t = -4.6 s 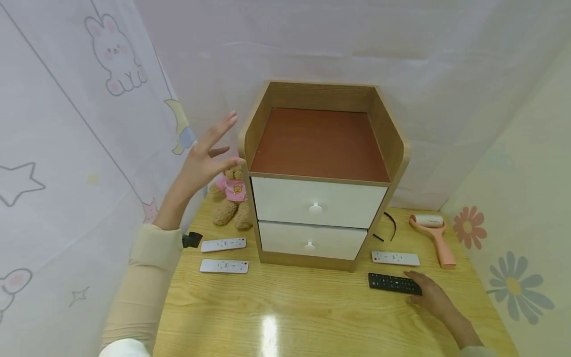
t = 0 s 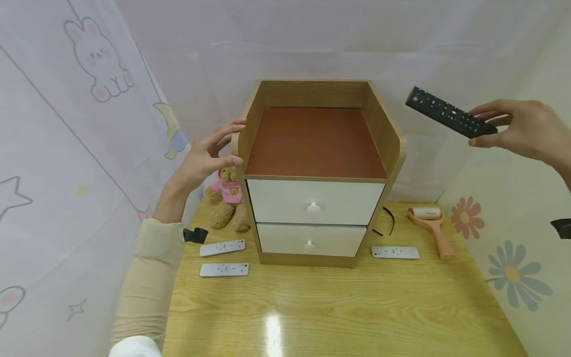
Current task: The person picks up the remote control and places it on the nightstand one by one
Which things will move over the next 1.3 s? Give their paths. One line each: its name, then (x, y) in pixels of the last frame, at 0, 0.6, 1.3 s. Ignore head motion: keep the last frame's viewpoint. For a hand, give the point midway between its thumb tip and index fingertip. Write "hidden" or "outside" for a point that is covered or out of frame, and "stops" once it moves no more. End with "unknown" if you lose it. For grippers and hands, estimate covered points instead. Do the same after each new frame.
black remote control: (451, 114) (418, 95) (352, 105)
right hand: (465, 129) (434, 105) (367, 110)

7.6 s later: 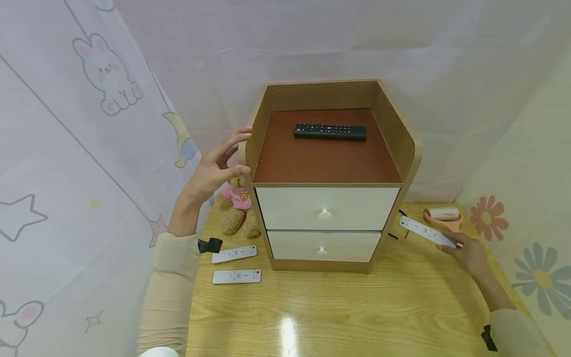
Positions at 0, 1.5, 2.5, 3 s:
white remote control: (428, 233) (477, 162) (479, 92) (440, 83)
right hand: (434, 240) (489, 170) (497, 97) (461, 90)

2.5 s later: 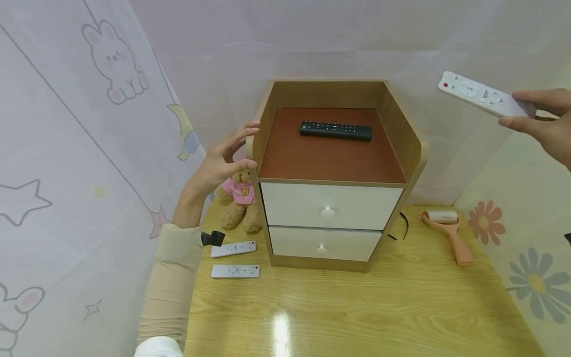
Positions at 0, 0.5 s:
white remote control: (486, 96) (449, 86)
right hand: (503, 102) (469, 94)

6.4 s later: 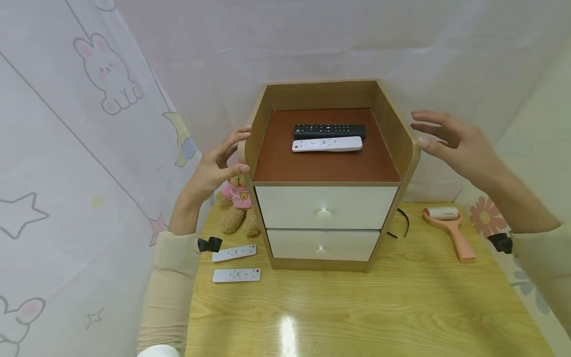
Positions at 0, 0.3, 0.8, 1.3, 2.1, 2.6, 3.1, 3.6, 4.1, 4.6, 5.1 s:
white remote control: (236, 275) (236, 275) (236, 275) (236, 275) (236, 275) (240, 276) (239, 275) (240, 272) (242, 273) (232, 258) (225, 243)
left hand: (242, 152) (241, 152) (241, 152) (228, 163) (219, 259) (224, 271) (224, 276) (221, 279) (222, 278) (211, 268) (204, 253)
right hand: (410, 130) (406, 142) (405, 146) stops

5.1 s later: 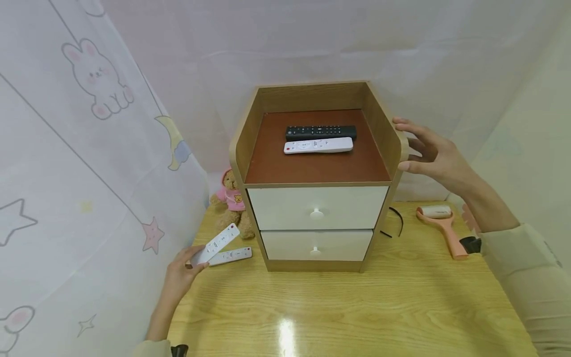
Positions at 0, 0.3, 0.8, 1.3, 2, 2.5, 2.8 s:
white remote control: (215, 246) (206, 234) (196, 217) (188, 196) (181, 158) (208, 139) (227, 130)
left hand: (198, 256) (189, 247) (178, 232) (171, 212) (159, 178) (181, 157) (199, 148)

